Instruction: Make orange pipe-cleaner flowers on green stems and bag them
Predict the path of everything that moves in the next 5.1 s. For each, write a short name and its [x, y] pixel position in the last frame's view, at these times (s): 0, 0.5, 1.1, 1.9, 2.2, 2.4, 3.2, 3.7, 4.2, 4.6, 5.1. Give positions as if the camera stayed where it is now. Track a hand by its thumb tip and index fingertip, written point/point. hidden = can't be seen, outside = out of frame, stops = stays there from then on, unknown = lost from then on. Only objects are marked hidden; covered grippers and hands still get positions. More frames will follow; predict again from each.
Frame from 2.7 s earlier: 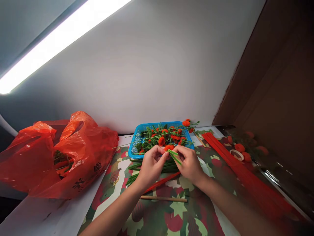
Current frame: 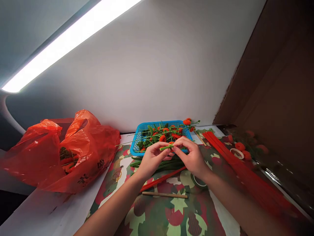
left hand: [172, 150]/[171, 146] [171, 148]/[170, 147] [171, 150]/[172, 148] [168, 149]/[166, 151] [169, 152]/[166, 155] [168, 155]/[165, 159] [167, 155]/[170, 159] [170, 149]/[168, 154] [172, 153]/[167, 155] [168, 157]/[164, 162] [166, 156]/[162, 164]
right hand: [173, 146]/[172, 150] [172, 149]/[172, 154] [175, 150]/[175, 154] [174, 151]/[172, 152] [175, 151]/[172, 153] [174, 155]/[168, 158] [170, 147]/[170, 155] [177, 150]/[172, 154] [177, 150]/[173, 153] [174, 152]/[170, 156] [169, 151]/[171, 157]

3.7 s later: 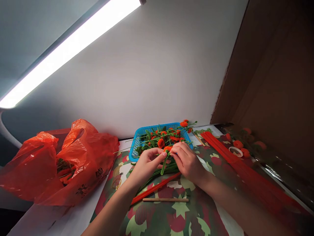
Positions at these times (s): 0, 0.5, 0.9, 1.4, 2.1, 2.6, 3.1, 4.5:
left hand: [168, 152]/[166, 158] [169, 156]/[165, 158] [166, 161]/[163, 166] [164, 160]/[161, 168] [169, 158]/[163, 164] [167, 161]/[167, 168] [167, 151]/[165, 149] [170, 156]/[167, 150]
right hand: [174, 153]/[169, 157] [174, 153]/[171, 156] [172, 155]/[168, 160] [168, 154]/[170, 160] [171, 155]/[170, 159] [168, 153]/[171, 160] [171, 150]/[175, 158] [172, 151]/[171, 154]

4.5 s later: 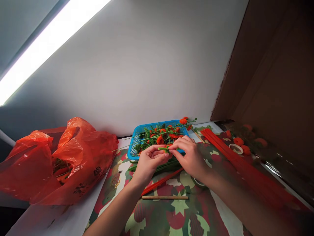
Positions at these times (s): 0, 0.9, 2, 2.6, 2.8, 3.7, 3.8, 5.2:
orange pipe-cleaner flower with green stem: [167, 149] [169, 156] [169, 158] [170, 156] [172, 158] [168, 157] [167, 156] [168, 163]
left hand: [169, 154]/[166, 148] [173, 155]/[171, 158] [171, 152]/[170, 155] [173, 154]/[173, 157] [176, 158]/[176, 161] [169, 158]/[168, 161] [170, 157]/[168, 159] [169, 165]/[169, 162]
right hand: [171, 149]/[170, 152] [173, 157]/[176, 161] [174, 157]/[173, 156] [175, 155]/[174, 159] [178, 158]/[175, 158] [170, 158]/[170, 156] [172, 159]/[170, 159] [171, 162]/[172, 165]

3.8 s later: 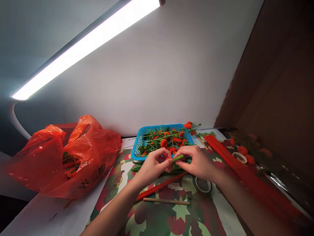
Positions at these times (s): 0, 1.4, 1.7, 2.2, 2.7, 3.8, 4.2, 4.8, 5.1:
orange pipe-cleaner flower with green stem: [171, 159] [172, 166] [171, 164] [172, 153] [170, 153] [173, 152] [174, 154] [174, 153] [172, 152]
left hand: [175, 160]/[172, 162] [173, 168]/[173, 165] [170, 167]/[172, 168] [169, 156]/[169, 157] [172, 153]/[170, 154] [175, 158]/[172, 149] [174, 157]/[174, 151] [174, 158]/[174, 158] [170, 152]/[170, 148]
right hand: [176, 162]/[174, 162] [175, 165]/[175, 168] [176, 166]/[178, 168] [176, 154]/[175, 158] [172, 156]/[172, 151] [177, 152]/[182, 160] stops

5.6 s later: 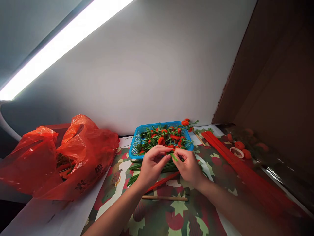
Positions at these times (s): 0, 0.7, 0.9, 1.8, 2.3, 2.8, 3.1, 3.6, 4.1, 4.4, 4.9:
orange pipe-cleaner flower with green stem: [172, 151] [170, 152] [167, 151] [170, 153] [168, 152] [171, 151] [171, 155] [165, 144] [164, 140] [166, 146] [167, 148]
left hand: [171, 156]/[173, 152] [167, 154]/[168, 156] [165, 151]/[165, 151] [171, 154]/[168, 154] [167, 151]/[166, 152] [168, 153]/[169, 145] [171, 158]/[170, 152] [163, 140]/[164, 143] [162, 136]/[165, 138] [163, 141]/[166, 141] [166, 143]/[165, 140]
right hand: [172, 154]/[180, 163] [172, 154]/[177, 161] [170, 154]/[174, 160] [172, 153]/[174, 159] [172, 154]/[175, 161] [173, 151]/[178, 159] [176, 155]/[179, 161] [170, 148]/[170, 143] [163, 144]/[162, 134] [165, 148]/[161, 140] [163, 149]/[161, 145]

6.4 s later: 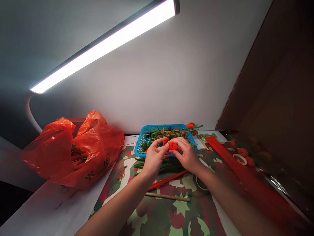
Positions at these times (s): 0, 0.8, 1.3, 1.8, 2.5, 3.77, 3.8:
left hand: [172, 143]/[167, 139] [171, 144]/[169, 141] [172, 144]/[170, 142] [167, 141]/[166, 139] [169, 143]/[168, 140] [172, 144]/[174, 142] [172, 144]/[174, 142]
right hand: [170, 149]/[167, 144] [172, 150]/[169, 146] [173, 150]/[169, 147] [171, 148]/[174, 134] [170, 149]/[169, 138] [170, 150]/[169, 143] [170, 150]/[169, 143]

